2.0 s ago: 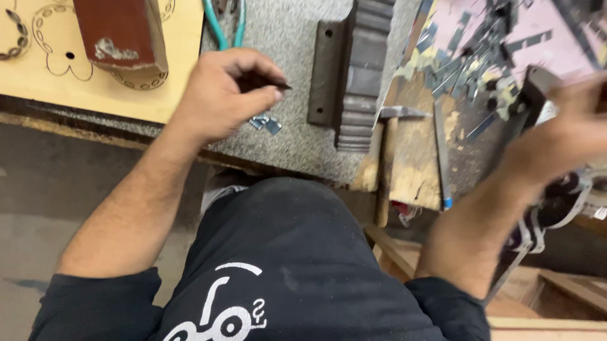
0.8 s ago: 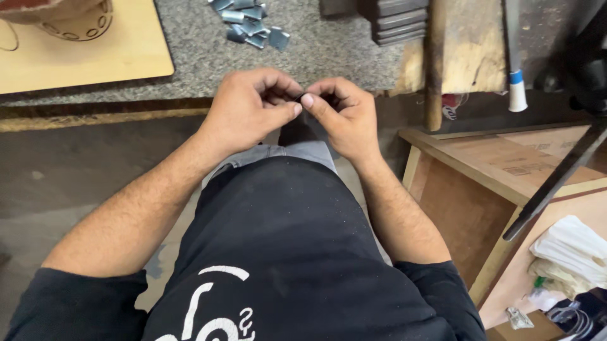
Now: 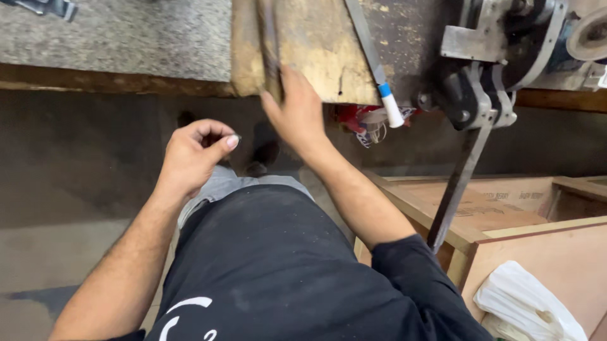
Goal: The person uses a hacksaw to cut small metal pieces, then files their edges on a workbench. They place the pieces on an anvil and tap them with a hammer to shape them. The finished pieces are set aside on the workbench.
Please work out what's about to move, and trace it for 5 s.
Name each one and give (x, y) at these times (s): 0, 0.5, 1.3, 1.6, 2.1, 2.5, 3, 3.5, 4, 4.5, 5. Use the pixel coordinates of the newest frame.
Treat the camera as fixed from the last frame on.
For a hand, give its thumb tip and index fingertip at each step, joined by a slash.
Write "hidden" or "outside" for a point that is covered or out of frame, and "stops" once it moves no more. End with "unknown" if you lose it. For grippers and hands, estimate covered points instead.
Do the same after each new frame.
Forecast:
small curved metal piece: (237, 137) (285, 146) (321, 92) (323, 91) (324, 92) (321, 92) (323, 94) (326, 93) (326, 93) (336, 117) (341, 133)
flat file with blue and white handle: (372, 57) (371, 75) (347, 114) (347, 115) (336, 102) (335, 107) (334, 101) (334, 92) (336, 92) (357, 101) (359, 106)
hammer with wooden handle: (270, 43) (245, 75) hidden hidden hidden hidden hidden hidden hidden hidden hidden
left hand: (235, 142)/(233, 138) (284, 145)/(283, 148) (319, 90)/(321, 97) (320, 88)/(323, 92) (322, 87)/(323, 92) (319, 86)/(320, 90) (321, 86)/(322, 93) (323, 87)/(322, 94) (325, 89)/(326, 96) (332, 112)/(334, 116) (343, 122)/(340, 126)
right hand: (265, 93)/(282, 64) (378, 107)/(395, 90) (353, 151)/(362, 130) (356, 148)/(359, 126) (351, 137)/(347, 116) (352, 146)/(345, 123) (351, 137)/(346, 118) (349, 127)/(345, 110) (347, 122)/(346, 105) (345, 132)/(363, 100) (343, 135)/(367, 96)

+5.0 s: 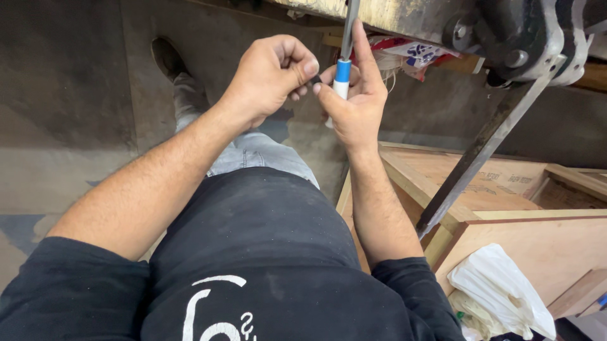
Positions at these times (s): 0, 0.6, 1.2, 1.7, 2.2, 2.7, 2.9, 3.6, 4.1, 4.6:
small curved metal piece: (315, 81) (305, 35) (310, 8) (304, 9) (306, 6) (304, 4) outside (306, 16) (302, 6) (301, 8)
flat file with blue and white handle: (347, 43) (354, 41) (336, 47) (317, 19) (318, 13) (316, 7) (324, 35) (323, 8) (315, 0) (318, 16)
left hand: (318, 63)/(315, 69) (305, 28)/(305, 33) outside/(306, 5) (299, 0)/(297, 6) outside outside outside outside/(296, 4) outside outside/(297, 0)
right hand: (317, 84)/(360, 26) (322, 87)/(364, 38) (339, 99)/(344, 70) (327, 73)/(325, 39) (330, 73)/(328, 41) (333, 68)/(332, 41) (336, 104)/(334, 77) (338, 70)/(338, 39) (332, 68)/(330, 37) (337, 91)/(333, 58)

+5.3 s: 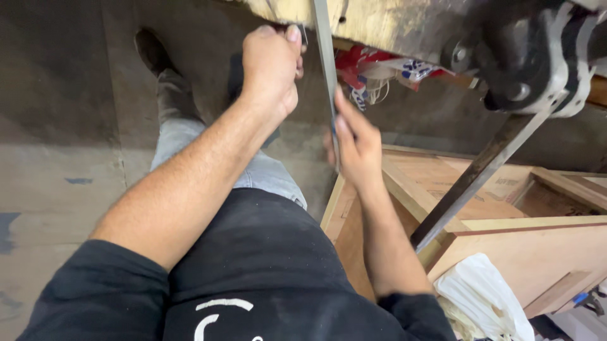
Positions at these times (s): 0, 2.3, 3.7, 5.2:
small curved metal piece: (302, 35) outside stops
small curved metal piece: hidden hidden (315, 37) outside
flat file with blue and white handle: (327, 62) (374, 29) (357, 68) outside
right hand: (339, 122)/(338, 92) (341, 122)/(360, 93) (348, 122)/(371, 86) outside

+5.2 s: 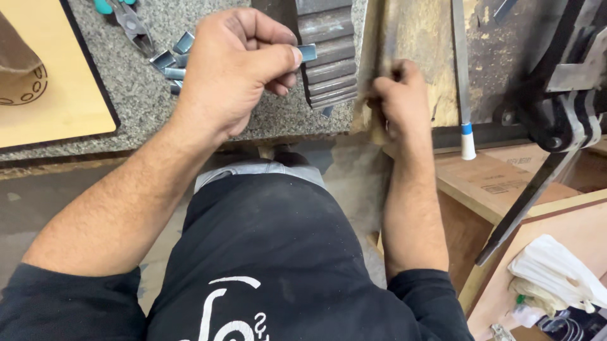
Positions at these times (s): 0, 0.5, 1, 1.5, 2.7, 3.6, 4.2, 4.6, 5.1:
small curved metal piece: (305, 53) (309, 41) (305, 9) (304, 6) (300, 12) (371, 166) (411, 227) (393, 181) (401, 136)
flat file with blue and white handle: (462, 71) (462, 71) (462, 71) (462, 71) (462, 71) (462, 71) (462, 71) (462, 71) (470, 141)
hammer with wooden handle: (387, 52) (485, 109) (409, 114) (410, 131) (390, 110) (396, 58) hidden hidden hidden
left hand: (295, 51)/(289, 45) (298, 39)/(292, 32) (294, 7)/(288, 1) (293, 3)/outside (287, 7)/(283, 3) (358, 165)/(359, 157) (410, 233)/(406, 217) (390, 185)/(385, 178) (398, 135)/(396, 136)
right hand: (377, 83)/(383, 67) (409, 181)/(425, 139) (363, 194)/(414, 141) (354, 189)/(392, 139) (358, 185)/(406, 136) (387, 103)/(422, 62) (415, 223)/(414, 218) (422, 193)/(423, 185) (455, 140)/(468, 134)

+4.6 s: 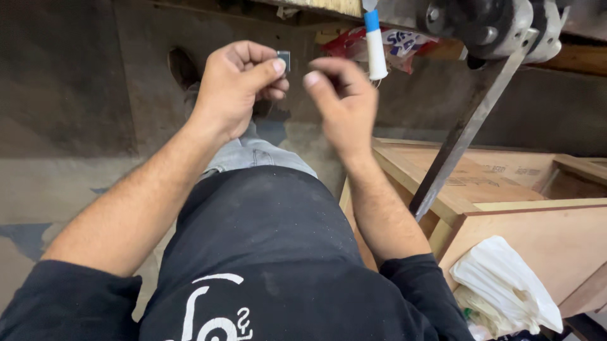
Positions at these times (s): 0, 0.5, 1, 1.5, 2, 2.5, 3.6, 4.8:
small curved metal piece: (284, 62) (308, 19) (311, 14) (307, 5) (307, 3) (307, 1) outside outside
flat file with blue and white handle: (373, 27) (388, 22) (341, 48) (328, 46) (312, 5) outside (327, 11) (316, 23)
left hand: (277, 64)/(276, 60) (304, 17)/(303, 19) (308, 6)/(309, 18) outside/(306, 9) outside/(303, 7) outside/(303, 2) outside/(298, 1) outside
right hand: (317, 77)/(322, 69) (376, 32)/(391, 20) (338, 90)/(355, 73) (338, 94)/(340, 66) (323, 57)/(323, 23) (329, 56)/(330, 23) (332, 64)/(333, 32) (333, 92)/(332, 58)

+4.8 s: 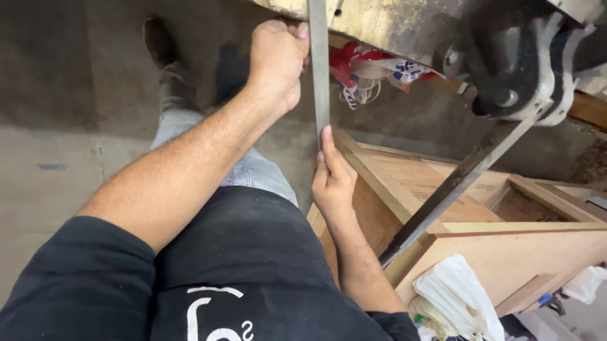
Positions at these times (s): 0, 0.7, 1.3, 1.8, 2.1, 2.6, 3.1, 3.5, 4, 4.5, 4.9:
small curved metal piece: (307, 31) (312, 39) (333, 67) (322, 89) (324, 70) (315, 39) (308, 38) (309, 32) stops
flat file with blue and white handle: (321, 81) (323, 48) (374, 62) (360, 58) (362, 55) (352, 70) (335, 79) (322, 81) (318, 53) (315, 57) (328, 91)
left hand: (309, 25)/(306, 36) (311, 30)/(309, 42) (332, 56)/(329, 62) (331, 67)/(324, 62) (323, 72)/(321, 69) (312, 35)/(313, 39) (307, 34)/(306, 36) (304, 28)/(305, 32) (297, 21)/(297, 32) (296, 23)/(299, 28) (297, 23)/(294, 35)
right hand: (325, 140)/(330, 109) (325, 115)/(331, 85) (346, 97)/(387, 55) (331, 97)/(378, 38) (330, 84)/(384, 39) (322, 115)/(360, 74) (324, 128)/(343, 98) (323, 141)/(328, 114) (319, 104)/(325, 73) (322, 114)/(325, 85) (329, 154)/(332, 127)

